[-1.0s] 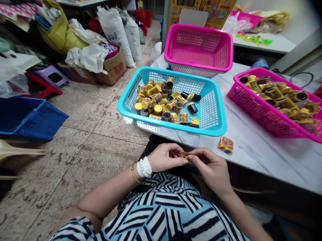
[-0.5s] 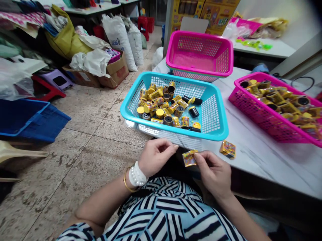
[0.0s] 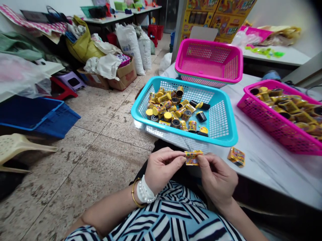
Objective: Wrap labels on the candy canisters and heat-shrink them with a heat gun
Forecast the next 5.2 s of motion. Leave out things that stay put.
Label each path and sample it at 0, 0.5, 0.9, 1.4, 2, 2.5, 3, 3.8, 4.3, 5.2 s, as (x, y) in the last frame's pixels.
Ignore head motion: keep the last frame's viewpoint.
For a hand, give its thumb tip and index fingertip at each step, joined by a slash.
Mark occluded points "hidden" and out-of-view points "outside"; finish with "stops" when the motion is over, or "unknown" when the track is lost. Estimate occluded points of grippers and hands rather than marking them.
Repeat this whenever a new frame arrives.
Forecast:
yellow printed label sleeve: (193, 158) (182, 151) (179, 151) (177, 149) (182, 151) (181, 150) (185, 151) (182, 150) (200, 148) (206, 87)
black canister with yellow cap: (201, 117) (201, 117) (201, 116) (221, 144) (196, 152) (194, 152) (197, 155) (193, 152) (204, 149) (210, 86)
left hand: (186, 159)/(188, 157) (182, 152)/(182, 153) (178, 148)/(176, 149) (175, 143)/(171, 145) (180, 145)/(178, 149) (180, 146)/(179, 150) (183, 147)/(183, 155) (193, 153)/(190, 146) (212, 152)/(211, 140) (222, 79)/(213, 82)
right hand: (198, 159)/(197, 163) (187, 156)/(188, 161) (197, 116)/(200, 114) (213, 149)/(216, 132) (193, 155)/(194, 147) (191, 156)/(195, 147) (189, 162)/(198, 151) (198, 160)/(198, 145) (213, 155)/(216, 145) (216, 89)/(217, 81)

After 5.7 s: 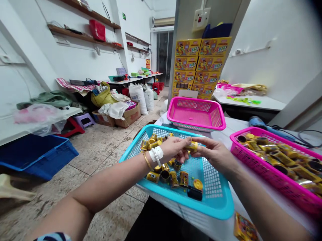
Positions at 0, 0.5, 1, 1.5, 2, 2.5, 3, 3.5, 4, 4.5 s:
yellow printed label sleeve: (190, 145) (193, 149) (192, 152) (184, 151) (178, 150) stops
black canister with yellow cap: (192, 145) (195, 149) (193, 152) (185, 151) (178, 150) stops
left hand: (195, 137)/(191, 152) (195, 139)/(192, 150) (196, 140)/(190, 152) (188, 160)/(186, 149) outside outside outside outside outside/(242, 226) outside/(249, 235)
right hand: (194, 148)/(190, 140) (197, 148)/(196, 144) (198, 147)/(196, 144) unknown

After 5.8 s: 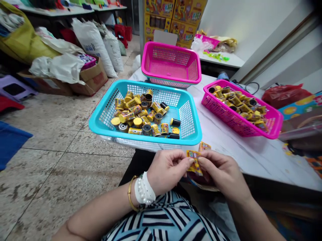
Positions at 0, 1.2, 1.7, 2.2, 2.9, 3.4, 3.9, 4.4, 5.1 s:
yellow printed label sleeve: (194, 162) (166, 158) (176, 150) (171, 149) (158, 151) (155, 142) (158, 138) (156, 139) (170, 140)
black canister with yellow cap: (176, 123) (176, 123) (176, 123) (176, 123) (176, 123) (172, 121) (182, 137) (180, 136) (192, 144)
left hand: (193, 159)/(188, 170) (170, 160)/(164, 166) (162, 150)/(166, 152) (164, 154)/(163, 156) (162, 154)/(162, 155) (154, 138)/(153, 145) (156, 135)/(153, 141) (157, 136)/(154, 139) (163, 138)/(162, 131)
right hand: (200, 158)/(197, 162) (172, 154)/(175, 159) (183, 148)/(182, 157) (177, 153)/(176, 161) (167, 157)/(168, 164) (175, 121)/(172, 119) (184, 137)/(177, 126) (175, 143)/(178, 131) (182, 152)/(192, 136)

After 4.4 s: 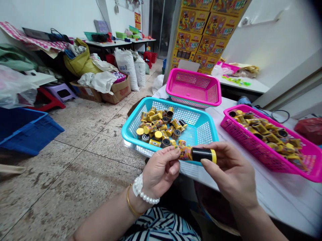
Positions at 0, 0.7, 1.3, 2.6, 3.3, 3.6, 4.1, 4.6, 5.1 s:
yellow printed label sleeve: (185, 153) (198, 159) (188, 118) (179, 120) (181, 120) (179, 119) (182, 118) (185, 126) (191, 124)
black canister with yellow cap: (203, 155) (216, 166) (199, 115) (186, 118) (186, 119) (185, 117) (187, 118) (188, 126) (193, 125)
left hand: (184, 151)/(179, 153) (191, 154)/(186, 146) (208, 108)/(199, 117) (200, 119)/(199, 114) (204, 119)/(202, 113) (198, 115)/(192, 115) (201, 115)/(194, 116) (194, 111)/(190, 125) (197, 110)/(195, 126)
right hand: (200, 161)/(205, 150) (206, 172)/(220, 158) (199, 119)/(201, 107) (197, 120)/(197, 114) (199, 116)/(195, 115) (196, 118)/(196, 114) (198, 118)/(198, 120) (197, 122)/(197, 116) (198, 124)/(198, 118)

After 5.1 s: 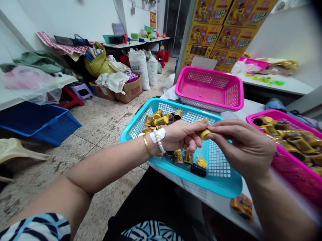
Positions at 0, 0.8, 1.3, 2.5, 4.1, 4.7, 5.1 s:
yellow printed label sleeve: (202, 132) (204, 152) stops
black canister with yellow cap: (204, 133) (203, 152) stops
yellow printed label sleeve: hidden hidden hidden (246, 200) (252, 202) (270, 238) (235, 233)
black canister with yellow cap: (198, 171) (198, 171) (198, 171) (211, 166) (277, 214) stops
left hand: (210, 118)/(205, 139) (184, 96)/(182, 103) (192, 101)/(188, 109) (167, 198)/(163, 204) (242, 212)/(245, 209) (252, 225)/(255, 228) (226, 232)/(218, 220)
right hand: (209, 137)/(210, 131) (194, 129)/(191, 125) (198, 140)/(192, 132) (214, 168)/(198, 163) outside (268, 235)/(249, 231) (230, 222)/(228, 232)

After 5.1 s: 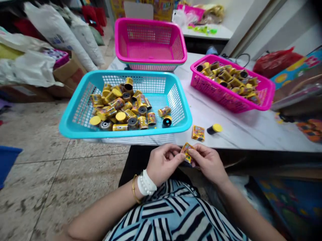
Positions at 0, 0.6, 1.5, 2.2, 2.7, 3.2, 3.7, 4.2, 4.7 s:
yellow printed label sleeve: (188, 153) (169, 156) (163, 162) (166, 158) (163, 158) (164, 160) (160, 165) (156, 167) (155, 171)
black canister with yellow cap: (215, 129) (215, 129) (215, 129) (182, 157) (178, 162) (177, 160) (174, 165) (166, 167) (164, 171)
left hand: (186, 156)/(182, 153) (162, 153)/(164, 154) (163, 157)/(161, 159) (168, 154)/(166, 157) (165, 153)/(165, 156) (166, 154)/(165, 158) (160, 161)/(162, 155) (163, 167)/(168, 160) (168, 171)/(169, 167)
right hand: (188, 149)/(190, 156) (170, 158)/(171, 161) (210, 137)/(211, 125) (184, 158)/(182, 152) (181, 163)/(179, 158) (179, 162)/(179, 156) (175, 171)/(176, 161) (171, 172)/(164, 165) (172, 175)/(167, 171)

